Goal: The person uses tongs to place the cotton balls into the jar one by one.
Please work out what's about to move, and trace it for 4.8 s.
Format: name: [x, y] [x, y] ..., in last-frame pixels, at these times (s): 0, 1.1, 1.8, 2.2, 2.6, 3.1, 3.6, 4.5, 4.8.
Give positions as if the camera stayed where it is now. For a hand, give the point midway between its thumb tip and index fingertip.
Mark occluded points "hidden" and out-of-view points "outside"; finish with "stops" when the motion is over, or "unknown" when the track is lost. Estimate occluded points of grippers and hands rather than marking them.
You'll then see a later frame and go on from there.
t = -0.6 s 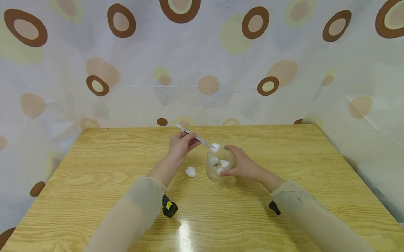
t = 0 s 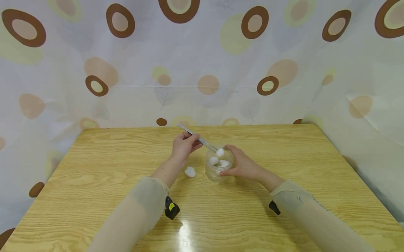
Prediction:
metal tongs: [199, 138] [173, 145] [170, 153] [172, 154] [174, 155] [173, 155] [169, 148] [176, 135] [180, 134]
white cotton ball: [190, 172] [190, 172] [190, 172] [190, 172] [190, 172] [192, 170] [190, 161] [199, 146] [205, 144]
left hand: [202, 136] [179, 143] [175, 150] [178, 151] [180, 152] [179, 151] [175, 145] [181, 133] [184, 131]

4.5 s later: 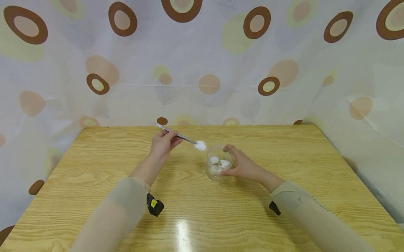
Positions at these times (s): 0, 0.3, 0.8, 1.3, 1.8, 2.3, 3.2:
metal tongs: [177, 134] [181, 133] [189, 133] [188, 133] [182, 141] [182, 150] [182, 161]
white cotton ball: [200, 146] [206, 144] [215, 159] [215, 159] [212, 159] [210, 158] hidden
left hand: [182, 132] [185, 131] [194, 130] [193, 131] [189, 138] [188, 144] [188, 156]

